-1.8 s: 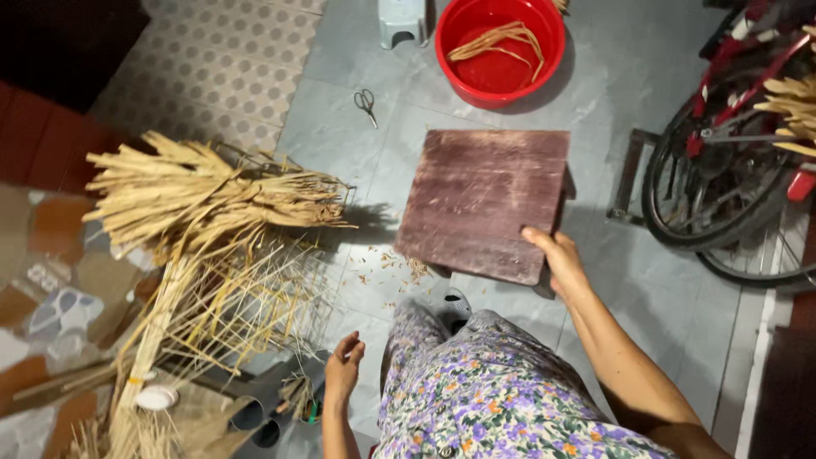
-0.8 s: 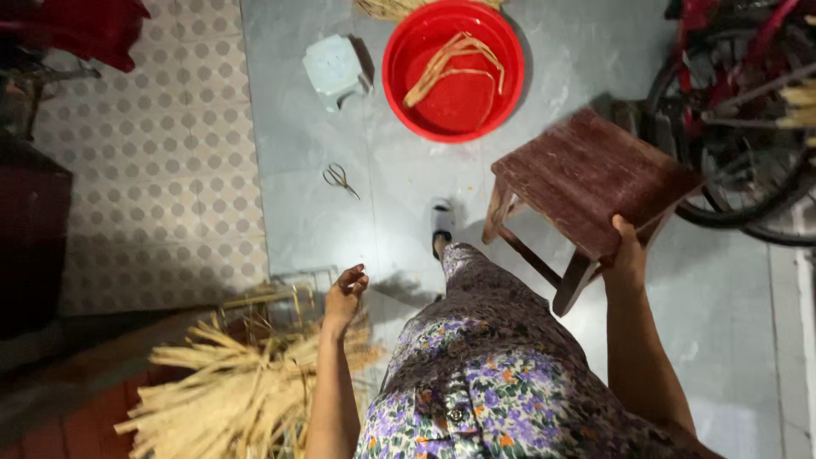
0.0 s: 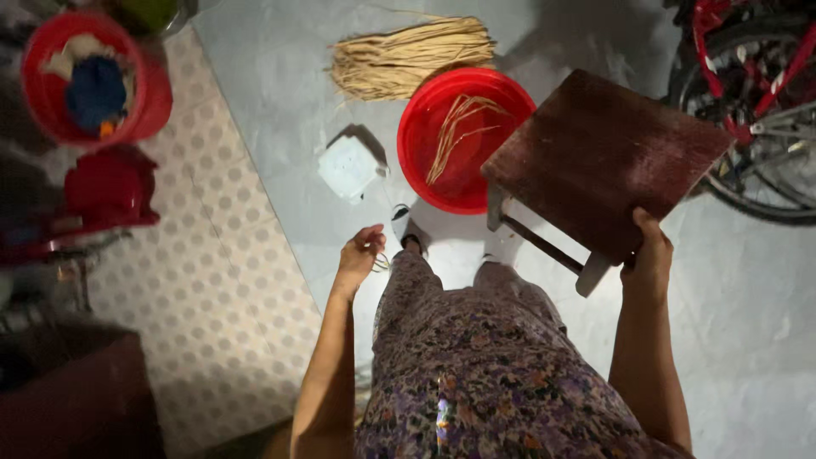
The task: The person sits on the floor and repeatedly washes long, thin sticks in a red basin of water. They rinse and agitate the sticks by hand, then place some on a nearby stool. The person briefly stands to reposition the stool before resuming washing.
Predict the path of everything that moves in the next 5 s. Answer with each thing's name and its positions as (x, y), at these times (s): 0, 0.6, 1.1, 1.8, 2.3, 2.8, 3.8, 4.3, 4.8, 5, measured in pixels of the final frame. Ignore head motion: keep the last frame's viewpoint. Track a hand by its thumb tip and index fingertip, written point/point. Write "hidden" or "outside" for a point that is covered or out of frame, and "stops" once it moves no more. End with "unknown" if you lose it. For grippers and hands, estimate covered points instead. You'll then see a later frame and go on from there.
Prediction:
dark red wooden stool: (604, 166) (571, 165) (554, 135) outside outside outside outside stops
small bunch of long dried stalks: (455, 120) (455, 120) (455, 120) (455, 120) (455, 120) (455, 120) (470, 108) (475, 136) (493, 138) (491, 133)
left hand: (380, 241)/(381, 227) (467, 132)/(463, 132) (485, 101)/(485, 118) outside outside outside outside (444, 147)/(451, 145) (455, 161)/(465, 155) (459, 160)/(464, 153)
right hand: (641, 215)/(632, 210) (601, 220)/(592, 218) (582, 169)/(577, 174) (461, 141)/(462, 142) (466, 181)/(468, 180) (486, 178)/(489, 176) (435, 155)/(445, 160) (459, 175)/(459, 180) (470, 145)/(466, 140) (474, 149)/(471, 143)

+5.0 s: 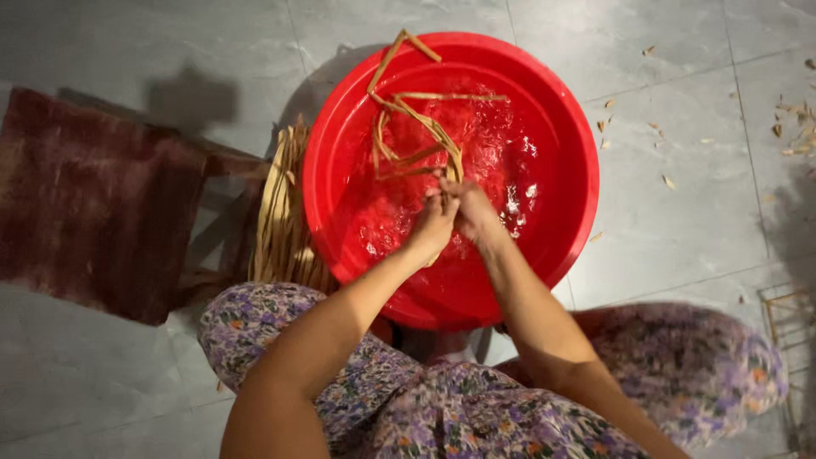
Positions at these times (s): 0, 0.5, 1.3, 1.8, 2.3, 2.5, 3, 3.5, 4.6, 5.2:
small bunch of long dried stalks: (440, 138) (442, 217) (438, 221) (435, 190) (387, 128) (399, 145) (397, 130) (441, 177) (443, 176) (436, 184)
left hand: (455, 204)/(439, 192) (396, 242)/(407, 248) (386, 245)/(404, 236) (426, 245)/(424, 252) (375, 190)/(381, 172) (403, 210)/(402, 195) (398, 205)/(397, 196) (469, 244)/(464, 236) (428, 211)/(429, 205) (426, 199)/(432, 197)
right hand: (444, 176)/(432, 179) (533, 156)/(510, 151) (542, 179)/(515, 175) (416, 195)/(411, 189) (507, 183)/(495, 189) (437, 206)/(437, 201) (471, 194)/(486, 187) (460, 201)/(450, 201) (438, 179)/(429, 181) (435, 178)/(429, 153)

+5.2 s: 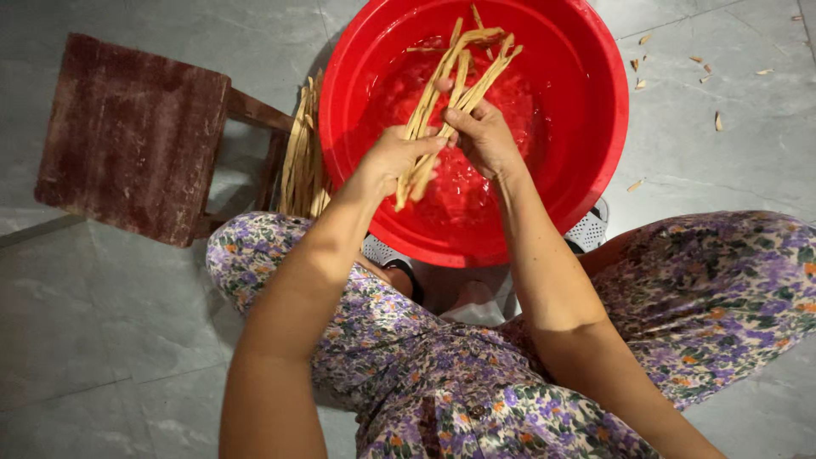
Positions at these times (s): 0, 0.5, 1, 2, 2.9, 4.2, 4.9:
small bunch of long dried stalks: (449, 102) (447, 99) (438, 95) (429, 110) (465, 104) (469, 107) (466, 120)
left hand: (444, 137)/(451, 138) (445, 136)/(445, 136) (436, 138)/(434, 134) (400, 139)/(403, 142) (435, 133)/(432, 136) (423, 142)/(427, 165) (423, 172)/(426, 168)
right hand: (451, 110)/(445, 87) (497, 86)/(485, 100) (457, 104)/(451, 118) (557, 73)/(526, 83) (447, 113)/(443, 103) (462, 107)/(446, 105) (504, 105)/(491, 102)

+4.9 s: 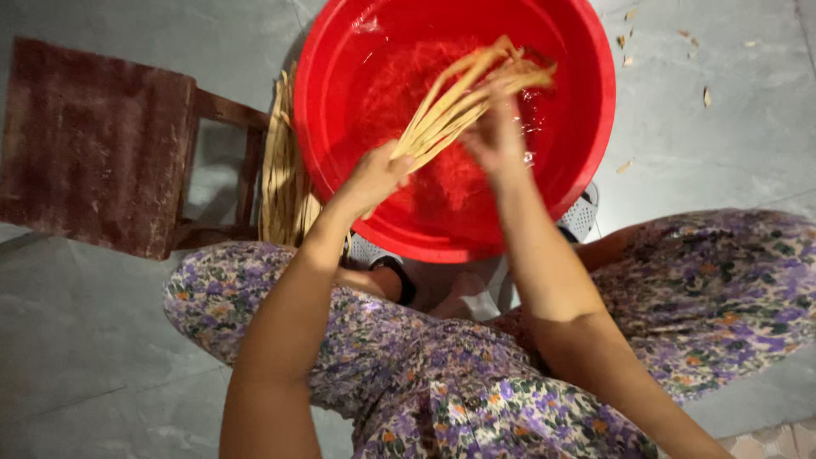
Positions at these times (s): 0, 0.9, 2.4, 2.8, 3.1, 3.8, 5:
small bunch of long dried stalks: (449, 108) (352, 37) (474, 150) (444, 134) (344, 92) (90, 154) (97, 195)
left hand: (407, 165)/(410, 160) (318, 111)/(325, 111) (455, 183)/(449, 187) (386, 159)/(381, 169) (318, 117)/(336, 90) (153, 191)/(144, 208) (298, 159)/(276, 154)
right hand: (487, 91)/(474, 89) (537, 108)/(525, 106) (495, 111)/(483, 104) (528, 80)/(512, 74) (523, 89)/(497, 99) (491, 113)/(477, 111) (471, 132)/(470, 141)

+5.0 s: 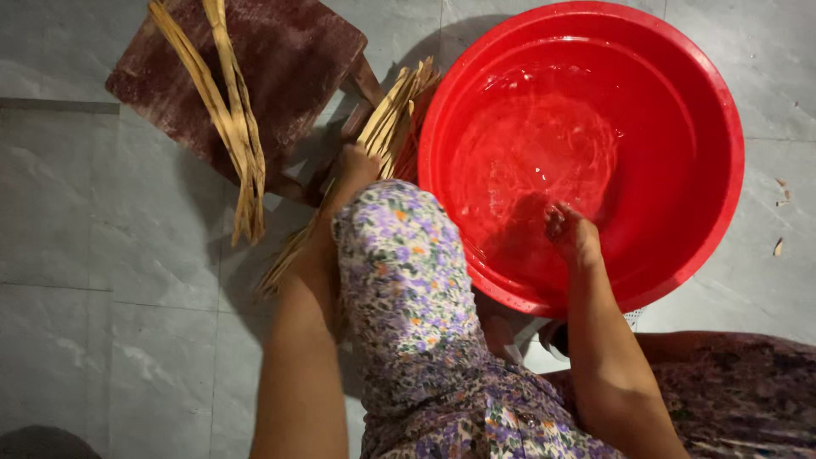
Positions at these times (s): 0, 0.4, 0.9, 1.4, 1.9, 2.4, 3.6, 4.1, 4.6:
small bunch of long dried stalks: (363, 153) (370, 156) (365, 141) (371, 92) outside (590, 160) (530, 220) (548, 222) (562, 193)
left hand: (384, 144)/(364, 130) (389, 167)/(364, 161) (372, 158)/(354, 152) (379, 121)/(371, 111) outside (575, 170)/(599, 147) (557, 142)/(551, 153) (578, 129)/(577, 148) (597, 109)/(597, 120)
right hand: (557, 188)/(553, 196) (556, 196)/(550, 198) (547, 189)/(540, 190) (553, 186)/(542, 182) (577, 148)/(568, 137) (657, 181)/(683, 130) (568, 153)/(557, 153) (604, 123)/(602, 111) (634, 97)/(650, 77)

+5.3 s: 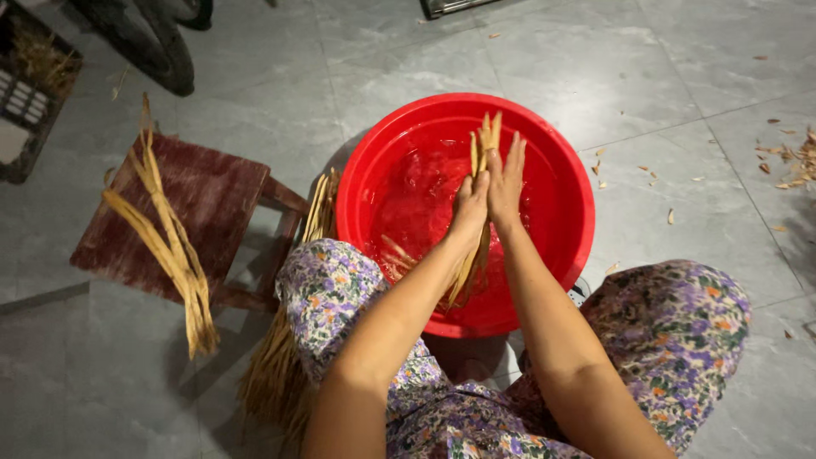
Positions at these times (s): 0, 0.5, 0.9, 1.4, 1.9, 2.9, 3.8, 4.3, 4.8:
small bunch of long dried stalks: (482, 223) (487, 215) (468, 214) (438, 182) (452, 177) (436, 185) (463, 197) (462, 185) (457, 189)
left hand: (484, 170)/(489, 168) (478, 171)/(487, 164) (456, 161)/(470, 157) (433, 134)/(440, 137) (443, 164)/(465, 164) (434, 141)/(437, 150) (455, 178)/(476, 182) (464, 171)/(471, 176) (473, 180)/(477, 194)
right hand: (493, 146)/(517, 123) (487, 153)/(498, 125) (467, 164)/(474, 140) (450, 183)/(436, 182) (459, 172)/(461, 153) (445, 190)/(453, 174) (468, 179)/(471, 159) (470, 179)/(480, 162) (459, 199)/(451, 214)

